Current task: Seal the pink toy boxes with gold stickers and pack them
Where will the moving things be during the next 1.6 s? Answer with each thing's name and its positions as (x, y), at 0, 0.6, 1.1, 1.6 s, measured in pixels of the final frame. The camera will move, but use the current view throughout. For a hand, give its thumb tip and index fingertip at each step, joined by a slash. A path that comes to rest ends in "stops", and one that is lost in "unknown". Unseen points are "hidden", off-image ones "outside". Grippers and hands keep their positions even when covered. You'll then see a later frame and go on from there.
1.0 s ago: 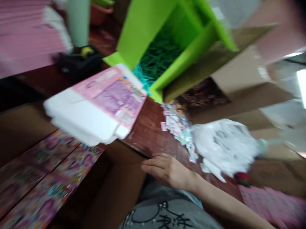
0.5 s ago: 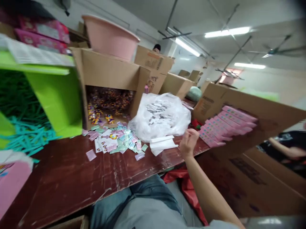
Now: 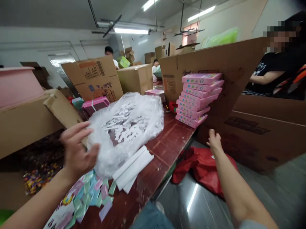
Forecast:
stack of pink toy boxes: (197, 101) (203, 106) (206, 102) (186, 119)
left hand: (103, 140)/(104, 125) (207, 82)/(203, 74) (210, 84)/(208, 83) (187, 109)/(184, 103)
right hand: (209, 128)/(215, 132) (207, 116)/(202, 119) (216, 120)/(207, 120) (192, 112)/(191, 116)

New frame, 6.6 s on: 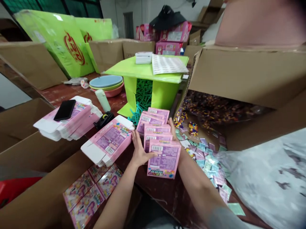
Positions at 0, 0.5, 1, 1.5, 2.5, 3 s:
stack of pink toy boxes: (159, 141) (187, 154) (239, 177) hidden hidden hidden

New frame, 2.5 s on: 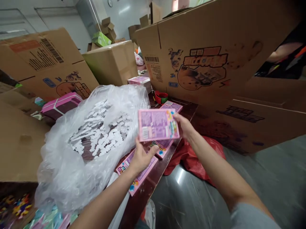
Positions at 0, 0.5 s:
pink toy box: (159, 124) (167, 112)
left hand: (156, 147)/(144, 133) (150, 111)/(145, 110)

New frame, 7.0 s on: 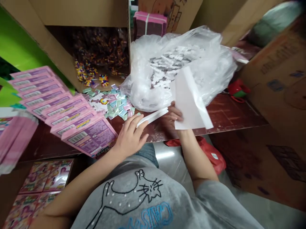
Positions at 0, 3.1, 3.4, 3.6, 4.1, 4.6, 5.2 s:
sheet of gold stickers: hidden hidden outside (50, 134) (99, 167) (102, 160) (102, 158)

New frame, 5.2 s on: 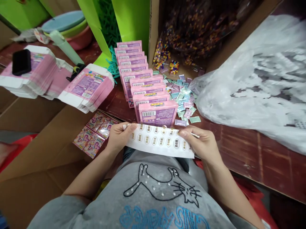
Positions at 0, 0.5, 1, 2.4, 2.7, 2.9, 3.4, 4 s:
sheet of gold stickers: (159, 140) (156, 134) (154, 138) hidden (159, 129) (161, 131) (158, 132) (143, 138)
left hand: (137, 127)/(135, 133) (134, 126)/(133, 126) (144, 133)/(146, 134) unknown
right hand: (178, 131)/(178, 136) (182, 129)/(183, 132) (164, 140)/(166, 131) unknown

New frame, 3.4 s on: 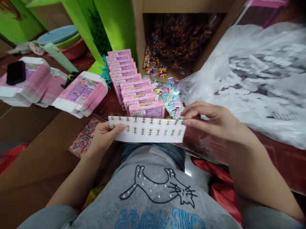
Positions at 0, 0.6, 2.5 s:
sheet of gold stickers: (147, 129) (135, 137) (129, 111)
left hand: (127, 127)/(125, 127) (115, 137)/(113, 136) (109, 109)/(109, 113)
right hand: (185, 124)/(185, 124) (147, 108)/(149, 109) (138, 88)/(137, 90)

